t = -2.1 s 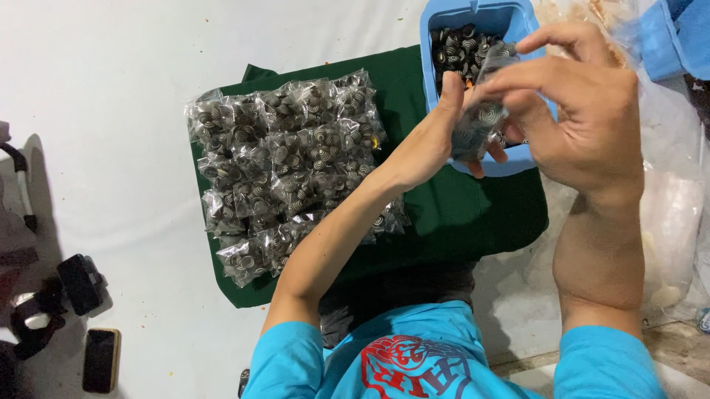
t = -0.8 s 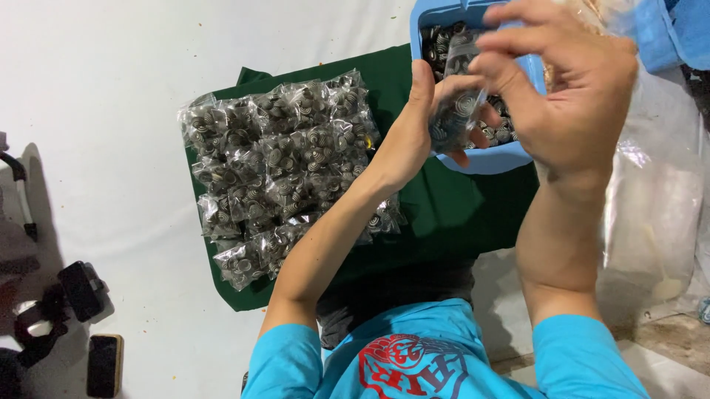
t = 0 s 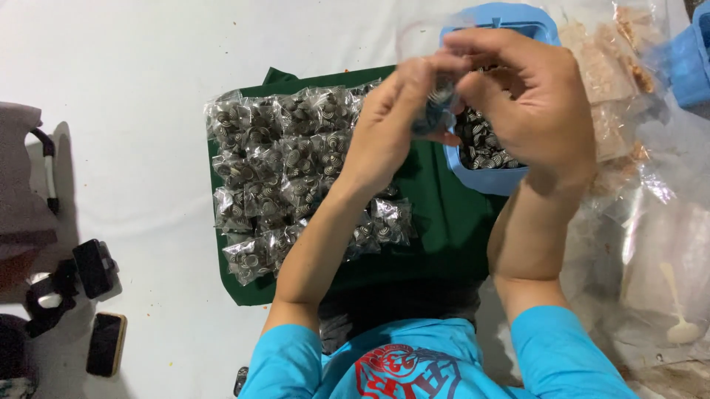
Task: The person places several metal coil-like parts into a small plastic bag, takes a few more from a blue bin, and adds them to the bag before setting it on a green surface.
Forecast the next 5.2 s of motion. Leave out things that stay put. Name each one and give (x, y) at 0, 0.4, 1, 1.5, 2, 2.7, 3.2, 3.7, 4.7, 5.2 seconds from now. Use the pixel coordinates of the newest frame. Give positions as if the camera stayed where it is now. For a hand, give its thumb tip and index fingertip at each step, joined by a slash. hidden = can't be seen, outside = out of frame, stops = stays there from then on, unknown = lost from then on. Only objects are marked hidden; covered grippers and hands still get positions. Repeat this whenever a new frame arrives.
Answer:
small clear bag of coil parts: (434, 89) (436, 97) (440, 84) (432, 90) (429, 103) (411, 148) (373, 166) (371, 183) stops
left hand: (426, 80)/(460, 72) (430, 79)/(455, 68) (418, 69)/(441, 53) (395, 66)/(418, 61) (403, 92)/(414, 60) (374, 120)/(401, 83) (365, 172)/(355, 143) (356, 183)/(343, 154) (341, 175)/(336, 173) (362, 220)/(351, 205)
right hand: (461, 91)/(450, 40) (458, 65)/(458, 34) (447, 46)/(455, 40) (467, 59)/(444, 67) (467, 81)/(480, 16) (430, 102)/(421, 111) (379, 142)/(368, 127) (386, 173)/(385, 165) (370, 194)/(371, 170) (366, 195)/(377, 171)

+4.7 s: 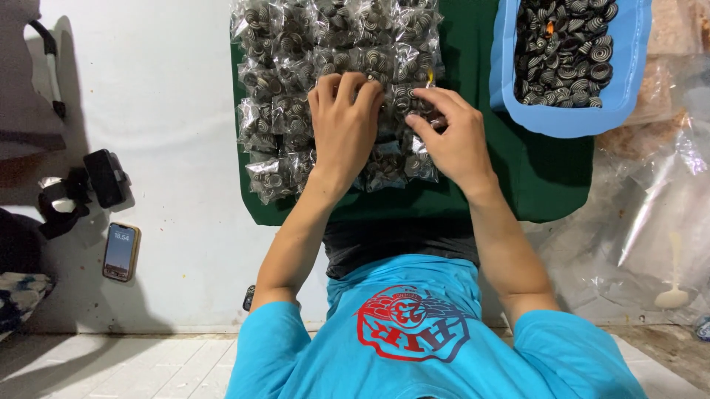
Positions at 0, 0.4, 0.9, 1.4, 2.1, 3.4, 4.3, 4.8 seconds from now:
left hand: (380, 93)/(376, 90) (398, 143)/(390, 125) (396, 158)/(388, 133) (408, 242)/(406, 221) (400, 217)/(389, 200) (446, 190)/(442, 178) (459, 204)/(451, 175) (451, 197)/(458, 173)
right hand: (408, 118)/(413, 90) (405, 118)/(419, 92) (412, 135)/(434, 111) (647, 250)/(651, 223) (565, 215)/(567, 213) (452, 200)/(473, 180) (461, 200)/(463, 188) (462, 200)/(461, 202)

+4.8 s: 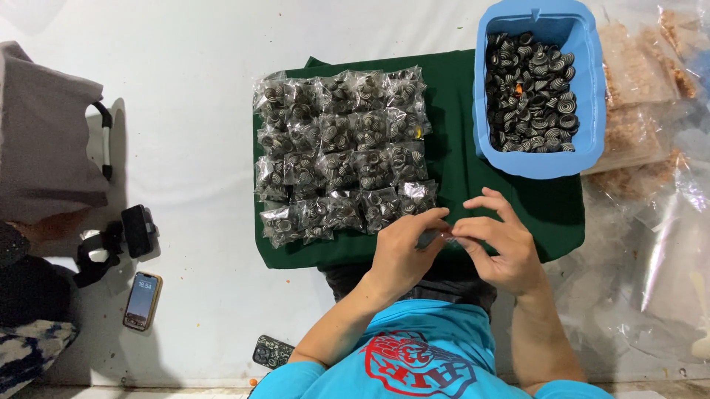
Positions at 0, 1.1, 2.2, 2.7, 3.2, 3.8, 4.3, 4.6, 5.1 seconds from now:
small clear bag of coil parts: (439, 236) (457, 236) (468, 223) (468, 175) (473, 138) (491, 137) (500, 132) stops
left hand: (446, 233)/(449, 210) (441, 239)/(463, 208) (459, 212)/(469, 201) (474, 187)/(459, 168) (483, 151)/(464, 123) (497, 141)/(494, 110) (501, 135)/(500, 104) (506, 140)/(504, 101) (517, 135)/(508, 95)
right hand: (454, 234)/(453, 235) (466, 245)/(461, 245) (458, 234)/(462, 224) (515, 147)/(511, 118) (518, 119)/(515, 107) (517, 139)/(512, 122) (521, 123)/(519, 105) (507, 131)/(504, 112) (520, 116)/(513, 96)

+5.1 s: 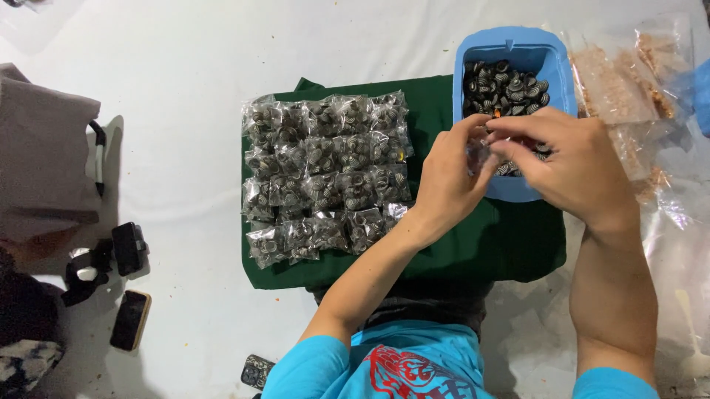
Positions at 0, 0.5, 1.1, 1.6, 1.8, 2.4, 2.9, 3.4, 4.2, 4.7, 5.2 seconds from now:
small clear bag of coil parts: (479, 153) (477, 143) (486, 144) (488, 144) (486, 147) (487, 140) (486, 137) (491, 134) (488, 148) (479, 134) (487, 130)
left hand: (497, 160)/(487, 122) (495, 150)/(473, 112) (496, 150)/(475, 113) (503, 144)/(485, 108) (507, 144)/(491, 108) (497, 138)/(474, 103) (498, 140)/(476, 105) (495, 139)/(476, 105) (505, 146)/(491, 109) (491, 135)/(468, 101) (496, 130)/(476, 97)
right hand: (497, 144)/(490, 125) (500, 162)/(494, 153) (537, 136)/(531, 128) (528, 138)/(508, 131) (508, 144)/(494, 127) (503, 150)/(490, 128) (509, 162)/(485, 157) (542, 114)/(536, 99) (498, 134)/(490, 119) (488, 162)/(482, 155) (524, 130)/(507, 125)

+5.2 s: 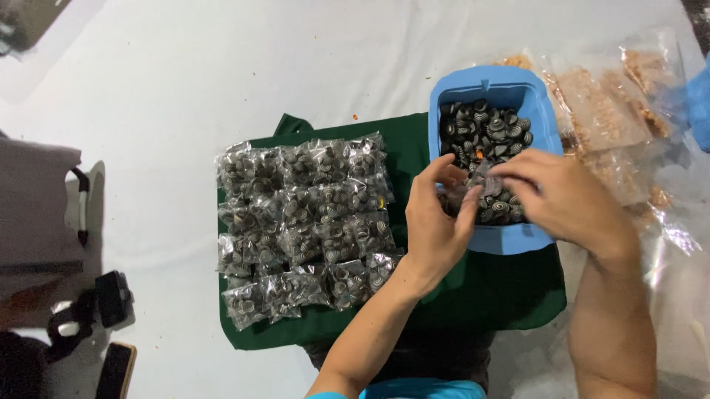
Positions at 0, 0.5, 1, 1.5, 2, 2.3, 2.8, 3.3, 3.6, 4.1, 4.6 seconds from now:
small clear bag of coil parts: (466, 190) (467, 198) (478, 188) (475, 187) (473, 186) (474, 180) (490, 181) (474, 186) (485, 177) (479, 177) (475, 178)
left hand: (475, 188)/(451, 156) (481, 198)/(463, 160) (486, 188)/(462, 155) (487, 184)/(464, 153) (485, 182)/(462, 152) (481, 181)/(461, 150) (495, 177)/(471, 144) (490, 184)/(473, 145) (495, 180)/(470, 144) (488, 179)/(463, 146) (485, 179)/(462, 146)
right hand: (507, 183)/(489, 175) (483, 179)/(476, 169) (500, 194)/(493, 180) (505, 207)/(499, 214) (499, 208)/(507, 211) (504, 201)/(496, 197) (524, 162)/(520, 154) (491, 186)/(488, 182) (523, 162)/(511, 152) (491, 211)/(510, 211) (513, 198)/(504, 190)

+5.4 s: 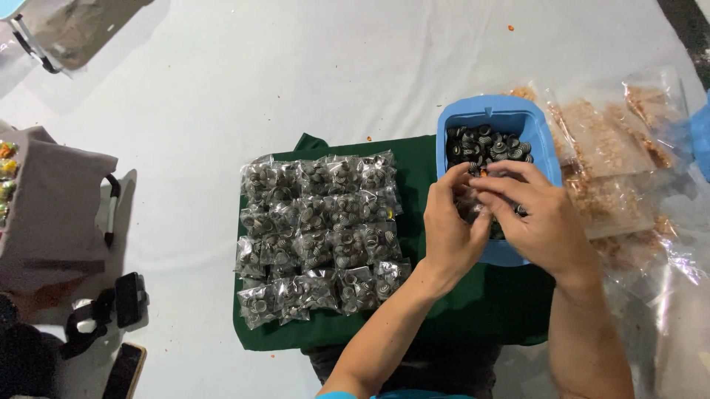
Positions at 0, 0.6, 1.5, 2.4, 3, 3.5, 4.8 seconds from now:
small clear bag of coil parts: (472, 205) (464, 245) (366, 286) (328, 331) (315, 330) (303, 339) (239, 321)
left hand: (480, 206)/(466, 168) (483, 261)/(475, 193) (356, 281)/(360, 281) (306, 323)/(320, 318) (311, 347)/(306, 316) (303, 350)/(296, 322) (233, 316)/(225, 309)
right hand: (484, 198)/(476, 180) (479, 262)/(475, 249) (369, 293)/(382, 292) (336, 337)/(328, 315) (338, 341)/(337, 307) (322, 344)/(314, 333) (247, 324)/(254, 310)

